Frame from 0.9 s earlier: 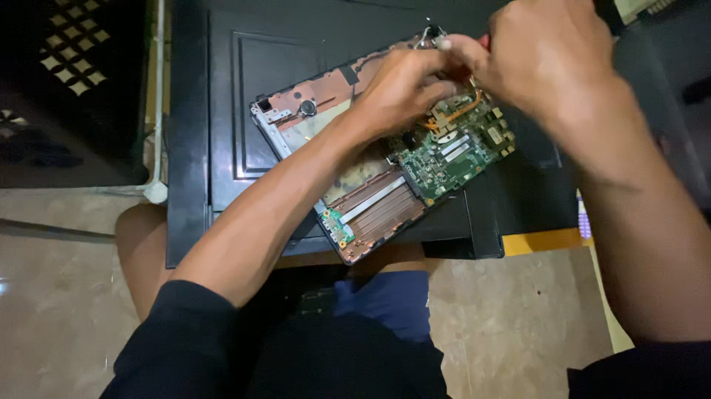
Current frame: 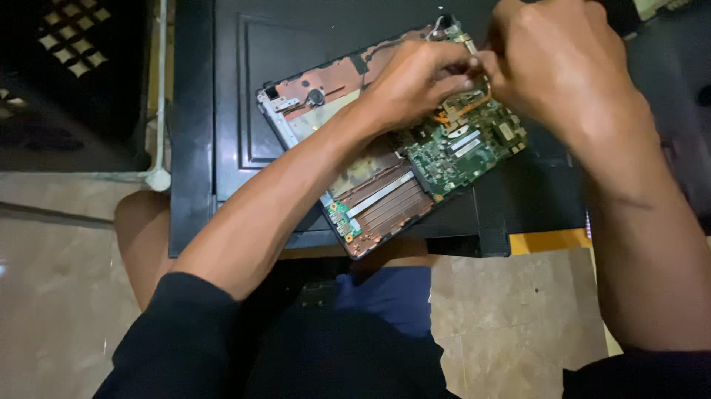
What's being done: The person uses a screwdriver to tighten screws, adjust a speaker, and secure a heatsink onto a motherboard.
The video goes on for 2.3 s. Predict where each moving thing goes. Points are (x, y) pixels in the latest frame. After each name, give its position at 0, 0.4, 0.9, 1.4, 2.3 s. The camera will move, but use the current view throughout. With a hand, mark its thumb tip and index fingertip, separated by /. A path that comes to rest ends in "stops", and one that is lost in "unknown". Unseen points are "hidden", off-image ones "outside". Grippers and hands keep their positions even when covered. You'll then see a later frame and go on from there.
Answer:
red-handled screwdriver: (487, 51) (483, 51) (476, 53) (522, 87) (517, 94)
left hand: (477, 86)/(476, 83) (462, 82)/(481, 78) (454, 92)/(458, 79) (455, 136)/(451, 107) (454, 133)/(459, 107)
right hand: (480, 54)/(503, 42) (470, 56)/(503, 50) (465, 50)/(499, 50) (519, 75)/(541, 81) (517, 104)/(513, 85)

